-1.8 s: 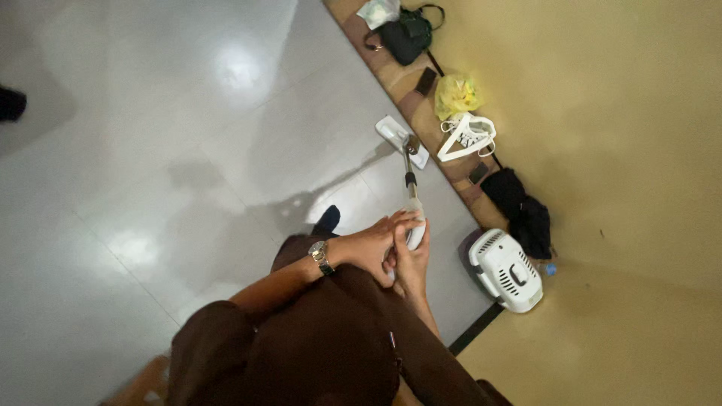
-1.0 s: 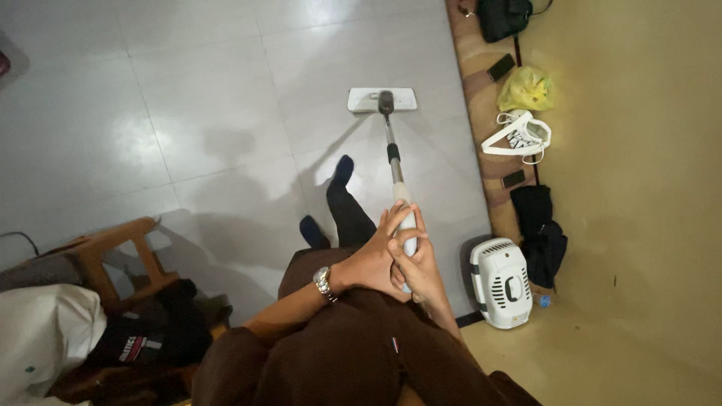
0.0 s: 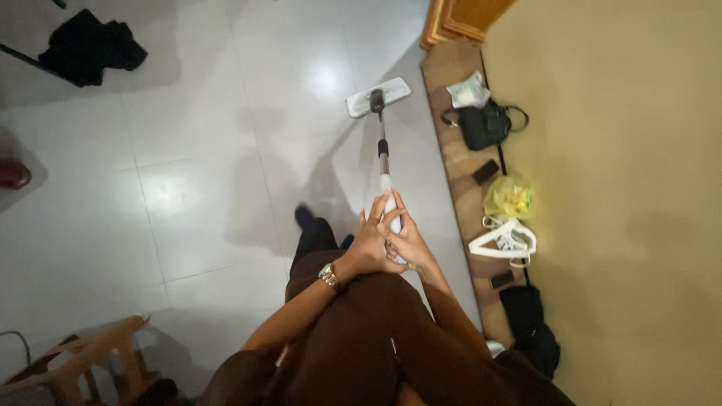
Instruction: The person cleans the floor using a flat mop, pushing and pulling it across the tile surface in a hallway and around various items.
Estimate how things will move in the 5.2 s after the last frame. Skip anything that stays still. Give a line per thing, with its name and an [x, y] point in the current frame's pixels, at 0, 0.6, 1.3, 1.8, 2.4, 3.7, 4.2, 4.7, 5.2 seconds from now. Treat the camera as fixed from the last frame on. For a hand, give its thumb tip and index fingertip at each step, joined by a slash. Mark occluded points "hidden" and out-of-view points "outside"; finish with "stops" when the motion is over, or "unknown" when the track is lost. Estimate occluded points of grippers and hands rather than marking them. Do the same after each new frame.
flat mop with white head and metal pole: [382, 148] outside outside outside outside outside outside outside outside
left hand: [405, 270]/[403, 210] [368, 108]/[377, 41] [356, 25]/outside outside outside outside outside outside outside
right hand: [380, 224]/[398, 192] [346, 50]/[373, 41] outside outside outside outside outside outside outside

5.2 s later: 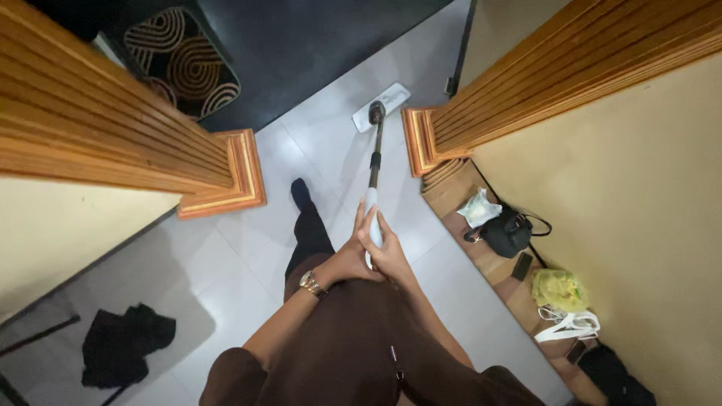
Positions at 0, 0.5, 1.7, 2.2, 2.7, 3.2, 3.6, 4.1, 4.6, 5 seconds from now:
flat mop with white head and metal pole: [375, 161] [377, 156] [403, 188] [389, 296] outside outside outside outside outside outside
left hand: [386, 281]/[374, 203] [380, 272]/[376, 201] [415, 304]/[411, 231] [416, 405]/[391, 327] outside outside outside outside outside outside
right hand: [361, 233]/[378, 212] [356, 222]/[375, 201] [408, 253]/[406, 236] [392, 357]/[391, 330] outside outside outside outside outside outside

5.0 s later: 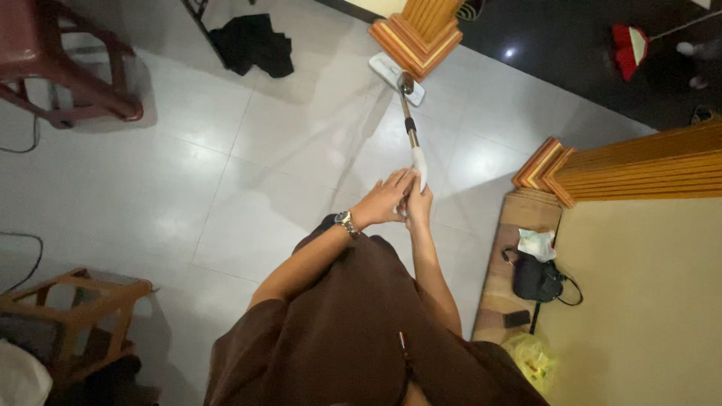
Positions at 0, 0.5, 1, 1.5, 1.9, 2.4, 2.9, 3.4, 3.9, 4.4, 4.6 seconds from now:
flat mop with white head and metal pole: [411, 125] [409, 237] [416, 293] [420, 204] [437, 131] [488, 60] [519, 44] [483, 100] [454, 172] [425, 250] [430, 242]
left hand: [406, 223]/[413, 171] [416, 354]/[415, 281] outside/[426, 355] [403, 317]/[407, 248] [418, 233]/[418, 166] [482, 156]/[472, 94] [515, 132]/[513, 80] [462, 194]/[472, 144] [415, 273]/[449, 212] [361, 376]/[407, 320] [370, 362]/[411, 313]
right hand: [419, 173]/[408, 184] [419, 304]/[417, 300] [409, 371]/[407, 361] [393, 268]/[407, 252] [407, 190]/[420, 178] [465, 118]/[467, 112] [505, 97]/[507, 94] [463, 159]/[469, 150] [420, 235]/[432, 232] [385, 322]/[381, 314] [393, 310]/[388, 304]

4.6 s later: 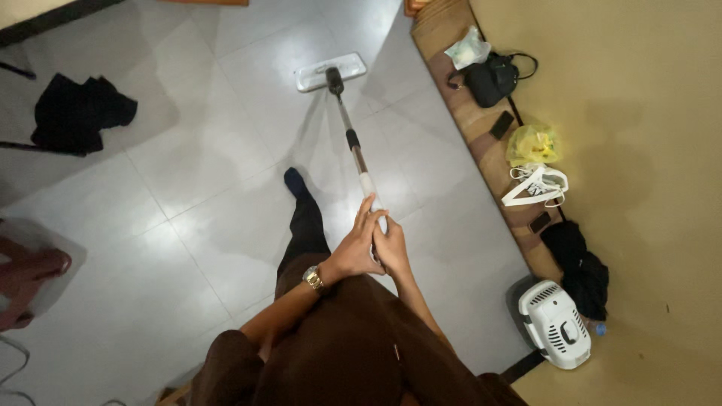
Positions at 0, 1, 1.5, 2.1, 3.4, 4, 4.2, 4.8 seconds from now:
flat mop with white head and metal pole: [352, 139] outside outside outside [318, 89] outside outside outside
left hand: [387, 272]/[386, 209] [351, 53]/outside outside outside [320, 230]/[339, 166] [322, 128]/[334, 64] [330, 76]/[341, 5] outside
right hand: [374, 219]/[369, 218] [335, 10]/[334, 25] outside outside [322, 177]/[335, 170] [318, 82]/[337, 76] [326, 34]/[345, 24] outside

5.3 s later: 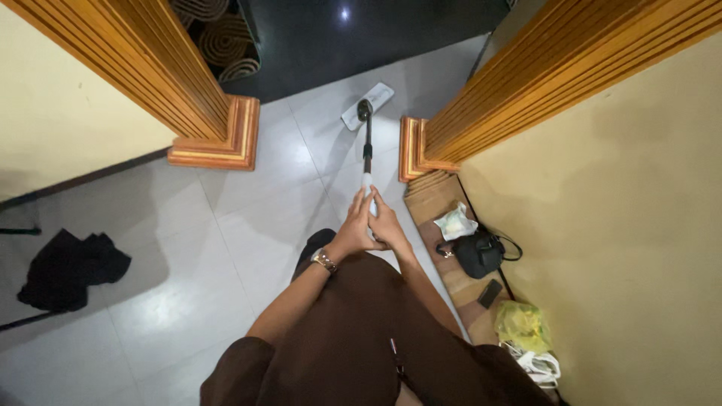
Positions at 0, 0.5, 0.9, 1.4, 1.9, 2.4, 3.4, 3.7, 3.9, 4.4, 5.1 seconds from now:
flat mop with white head and metal pole: [368, 152] [340, 187] [297, 253] [257, 366] outside [228, 356] [329, 162] [362, 125] [366, 116] [335, 141] [237, 267]
left hand: [387, 248]/[373, 190] [353, 286]/[342, 224] [296, 380]/[296, 308] outside outside outside [319, 264]/[319, 201] [354, 223]/[362, 162] [362, 214]/[371, 154] [328, 241]/[338, 181] [154, 392]/[218, 332]
right hand: [364, 210]/[373, 185] [337, 240]/[351, 221] [292, 326]/[313, 304] outside outside outside [313, 229]/[326, 209] [348, 186]/[363, 172] [357, 176]/[371, 164] [323, 200]/[340, 191] [215, 339]/[220, 332]

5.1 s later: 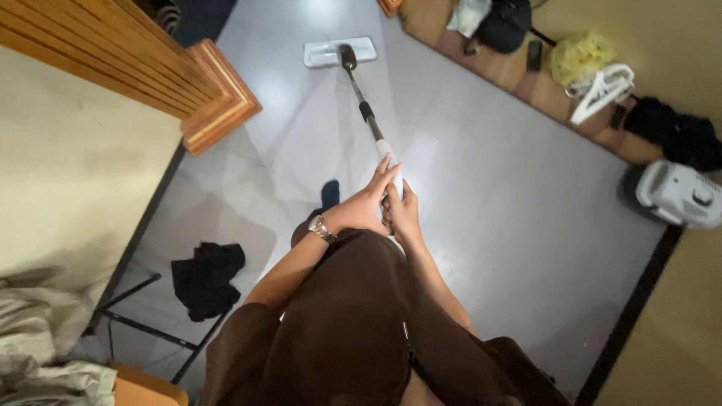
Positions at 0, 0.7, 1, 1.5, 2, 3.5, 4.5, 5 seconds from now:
flat mop with white head and metal pole: [367, 112] [390, 211] [381, 174] [363, 63] outside [367, 118] [401, 297] [415, 209]
left hand: [389, 233]/[399, 162] [394, 322]/[429, 301] [390, 286]/[411, 262] [358, 173]/[380, 142] [386, 58]/[403, 2] [374, 242]/[394, 168] outside/[405, 375] [384, 327]/[409, 272]
right hand: [390, 184]/[386, 183] [419, 285]/[406, 273] [403, 246]/[409, 232] [374, 138]/[389, 127] [392, 18]/[401, 3] [383, 201]/[400, 177] [371, 365]/[402, 346] [379, 277]/[410, 259]

